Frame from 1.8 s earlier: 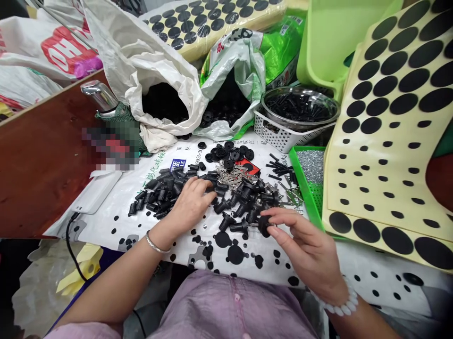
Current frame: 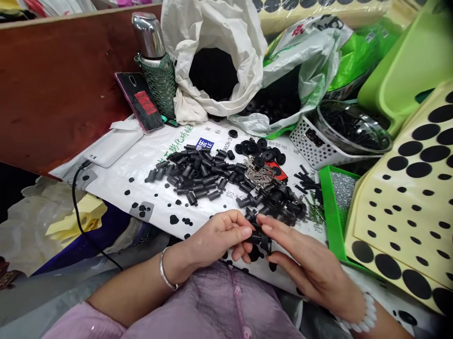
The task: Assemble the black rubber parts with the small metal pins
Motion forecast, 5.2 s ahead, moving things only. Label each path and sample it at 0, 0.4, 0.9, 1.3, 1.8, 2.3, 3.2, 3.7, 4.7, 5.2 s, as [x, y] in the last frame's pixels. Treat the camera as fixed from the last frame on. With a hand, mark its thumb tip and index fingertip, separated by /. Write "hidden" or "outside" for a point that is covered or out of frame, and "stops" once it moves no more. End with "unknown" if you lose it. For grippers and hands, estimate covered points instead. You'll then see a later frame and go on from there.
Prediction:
black round disc: [265, 241] [256, 242] [253, 236] [252, 229] [254, 225] [261, 225] [269, 237] [269, 238] [260, 242] [263, 251]
black cylindrical rubber part: [253, 239] [246, 240] [242, 232] [240, 226] [239, 229] [248, 228] hidden hidden hidden hidden
left hand: [256, 229]/[249, 231] [251, 230]/[244, 233] [241, 230]/[243, 231] [241, 227]/[242, 224] [240, 216]/[245, 223] [244, 213]/[246, 216] [300, 263]/[271, 229] [301, 265]/[269, 231] [263, 243]/[267, 228] [268, 256]/[269, 233]
right hand: [276, 253]/[263, 228] [268, 254]/[255, 228] [258, 249]/[253, 220] [256, 240]/[252, 211] [260, 243]/[256, 204] [258, 231]/[250, 222] [267, 250]/[267, 236] [269, 252]/[267, 233] [261, 254]/[262, 236] [264, 257]/[268, 242]

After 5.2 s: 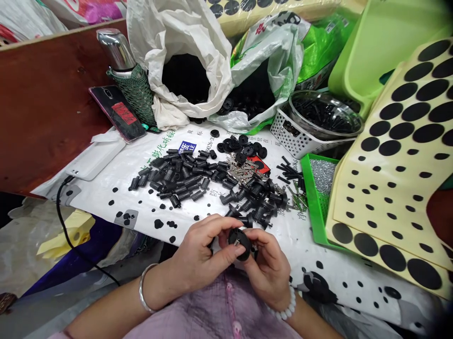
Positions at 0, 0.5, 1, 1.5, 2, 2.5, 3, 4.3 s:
black round disc: [239, 244] [244, 255] [235, 244] [237, 238] [240, 235] [234, 235] [238, 230] [240, 239]
black cylindrical rubber part: hidden hidden hidden hidden [231, 231] [247, 236] [252, 235] [255, 246]
left hand: [240, 247]/[242, 226] [243, 260]/[256, 240] [232, 245]/[243, 225] [234, 236]/[240, 229] [233, 236]/[234, 226] [226, 231]/[229, 232] [229, 229]/[233, 229] [233, 231]/[238, 230]
right hand: [244, 249]/[246, 235] [244, 253]/[244, 239] [243, 249]/[237, 232] [237, 250]/[236, 222] [244, 246]/[239, 221] [241, 240]/[237, 224] [248, 239]/[248, 226] [251, 249]/[247, 236]

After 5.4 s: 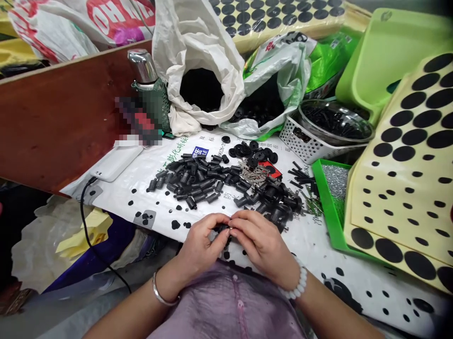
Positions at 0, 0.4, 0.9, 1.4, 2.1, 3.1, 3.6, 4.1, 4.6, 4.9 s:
black round disc: [225, 229] [226, 230] [241, 242] [244, 253] [248, 246] [246, 260] [243, 256] [242, 253] [238, 245] [238, 245]
black cylindrical rubber part: hidden hidden [230, 240] [233, 249] [235, 249] [236, 256] [230, 252] [230, 249] [226, 244] [226, 245]
left hand: [226, 230]/[229, 221] [224, 232]/[229, 225] [229, 241]/[236, 234] [239, 257]/[244, 252] [240, 258]/[244, 247] [242, 265]/[252, 265] [233, 262]/[241, 266] [236, 256]/[244, 249] [240, 256]/[246, 230] [240, 258]/[244, 234]
right hand: [237, 231]/[227, 227] [237, 234]/[228, 228] [242, 255]/[237, 228] [256, 265]/[238, 243] [260, 259]/[248, 240] [259, 269]/[236, 249] [260, 270]/[241, 233] [255, 258]/[245, 254] [249, 248]/[241, 245] [249, 249]/[244, 248]

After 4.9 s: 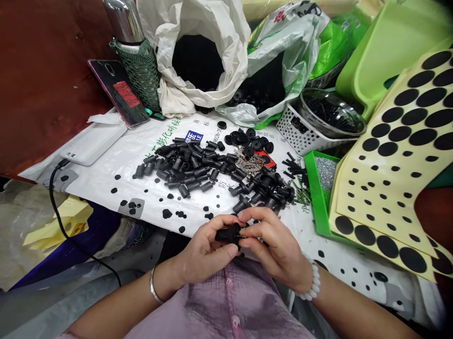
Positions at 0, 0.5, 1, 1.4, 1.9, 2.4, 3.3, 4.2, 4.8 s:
black round disc: [236, 235] [235, 236] [236, 242] [225, 227] [243, 223] [244, 238] [252, 230] [264, 234] [258, 225]
black cylindrical rubber part: [224, 235] [223, 235] [226, 246] [227, 244] [228, 241] [229, 238] [263, 236] hidden hidden
left hand: [239, 248]/[242, 224] [238, 245]/[241, 224] [246, 257]/[253, 225] [224, 213]/[233, 194] [239, 223]/[254, 212] [250, 258]/[258, 222] [247, 225]/[265, 216] [271, 249]/[272, 220] [268, 239]/[257, 216]
right hand: [248, 239]/[243, 239] [244, 240]/[239, 236] [249, 238]/[243, 241] [252, 236]/[250, 223] [238, 230]/[232, 227] [245, 246]/[236, 228] [254, 243]/[255, 227] [264, 246]/[255, 235] [263, 238]/[268, 224]

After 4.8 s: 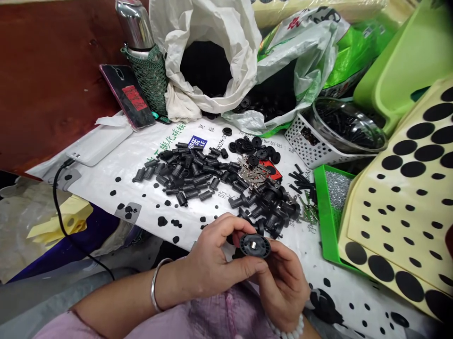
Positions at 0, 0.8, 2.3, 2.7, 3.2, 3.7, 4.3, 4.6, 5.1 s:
black round disc: [255, 246] [256, 253] [253, 275] [253, 278] [253, 275] [253, 275] [248, 268] [240, 253] [239, 231]
black cylindrical rubber part: hidden [267, 261] hidden hidden hidden hidden hidden [253, 256] [249, 238]
left hand: [264, 266]/[254, 237] [249, 256]/[265, 240] [255, 300]/[270, 253] [258, 304]/[271, 257] [255, 297]/[269, 255] [253, 297]/[268, 257] [247, 280]/[264, 254] [235, 246]/[255, 243] [230, 240]/[244, 219]
right hand: [259, 259]/[266, 245] [259, 264]/[262, 251] [256, 275]/[250, 252] [263, 276]/[259, 254] [264, 281]/[254, 260] [264, 277]/[251, 255] [257, 274]/[253, 251] [250, 263]/[245, 244] [246, 243]/[244, 229]

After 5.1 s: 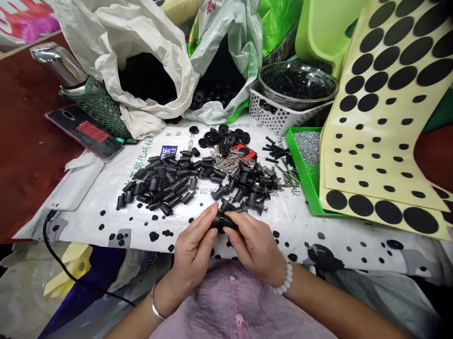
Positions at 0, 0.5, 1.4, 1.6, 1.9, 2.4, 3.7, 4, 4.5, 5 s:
black round disc: [219, 221] [214, 215] [207, 216] [206, 215] [206, 213] [203, 218] [251, 298] [253, 300] [247, 263] [243, 254]
black cylindrical rubber part: [229, 224] [224, 219] [218, 220] [217, 221] [214, 217] hidden hidden hidden hidden hidden
left hand: [213, 232]/[218, 209] [212, 224]/[213, 205] [205, 223]/[208, 207] [203, 222]/[206, 205] [202, 222]/[205, 205] [200, 225]/[204, 208] outside/[255, 290] outside/[256, 293] [272, 289]/[238, 262] [255, 276]/[238, 250]
right hand: [229, 229]/[223, 217] [224, 226]/[220, 212] [210, 221]/[212, 234] [214, 228]/[216, 217] [210, 221]/[217, 233] [205, 226]/[214, 236] [259, 292]/[243, 275] [259, 301]/[244, 292] [259, 267]/[250, 250] [253, 259]/[248, 246]

